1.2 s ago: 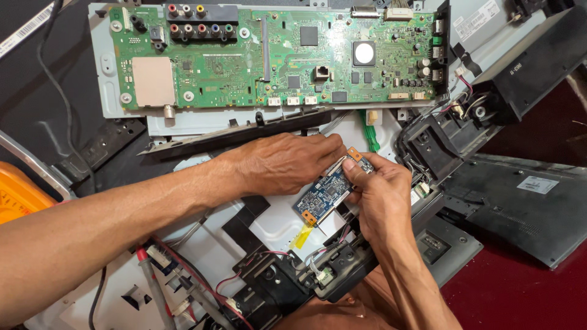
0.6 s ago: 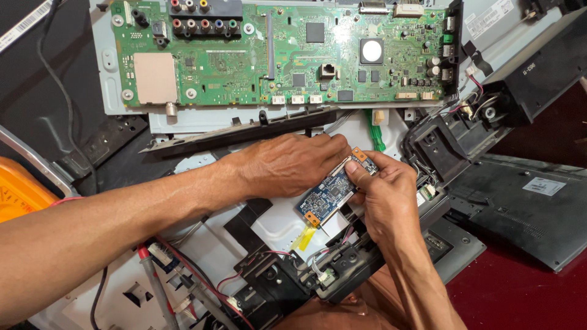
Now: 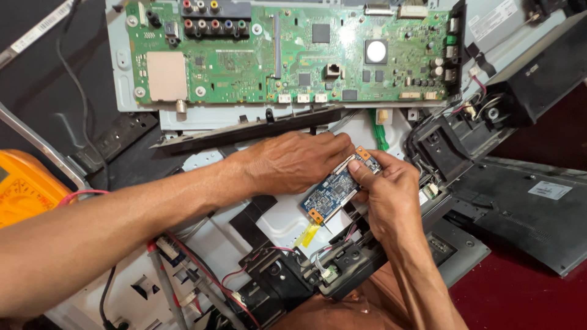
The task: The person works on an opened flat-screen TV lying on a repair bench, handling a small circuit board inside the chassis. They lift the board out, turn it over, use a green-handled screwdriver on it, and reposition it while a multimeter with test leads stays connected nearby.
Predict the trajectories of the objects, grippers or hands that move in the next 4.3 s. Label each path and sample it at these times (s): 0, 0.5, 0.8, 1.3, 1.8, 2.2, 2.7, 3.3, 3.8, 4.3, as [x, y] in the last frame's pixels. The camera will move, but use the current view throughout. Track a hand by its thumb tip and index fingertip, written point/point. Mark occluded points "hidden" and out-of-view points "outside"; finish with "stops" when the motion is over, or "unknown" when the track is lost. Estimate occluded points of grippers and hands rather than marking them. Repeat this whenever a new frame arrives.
small blue circuit board: [339, 187] [340, 180] [339, 169] [283, 155] [297, 157] [334, 173] [336, 179] [327, 182] [316, 184] [309, 190]
green-handled screwdriver: [381, 136] [381, 136] [381, 136] [379, 134] [364, 124] [406, 109] [396, 121] [380, 126] [376, 139] [364, 151]
left hand: [326, 170]/[345, 151] [307, 181]/[335, 125] [345, 193]/[324, 142] [281, 156]/[288, 129] [304, 158]/[302, 138] [326, 193]/[309, 138] [362, 181]/[315, 145] [327, 192]/[305, 148] [299, 206]/[302, 158] [294, 203]/[297, 161]
right hand: [352, 162]/[350, 152] [354, 153]/[345, 151] [373, 137]/[346, 162] [365, 147]/[373, 123] [364, 145]/[361, 120] [377, 123]/[379, 112] [360, 139]/[365, 124] [346, 146]/[350, 133] [341, 150]/[345, 141] [334, 161]/[328, 153]

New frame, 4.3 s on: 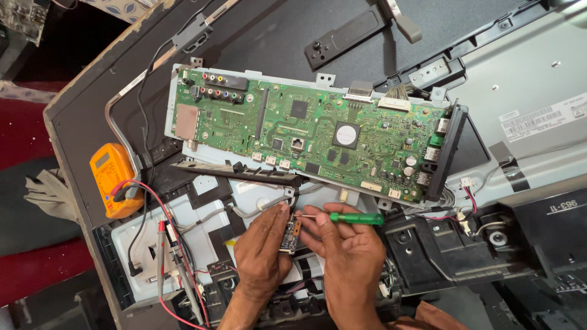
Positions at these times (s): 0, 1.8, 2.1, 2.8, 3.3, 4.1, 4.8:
small blue circuit board: [290, 234] hidden hidden [319, 223] [311, 224] stops
green-handled screwdriver: [355, 218] [326, 180] [330, 176] [332, 181] [326, 191] stops
right hand: [323, 217]/[326, 206] [328, 190]/[331, 170] [334, 195]/[335, 175] [345, 208]/[347, 197] unknown

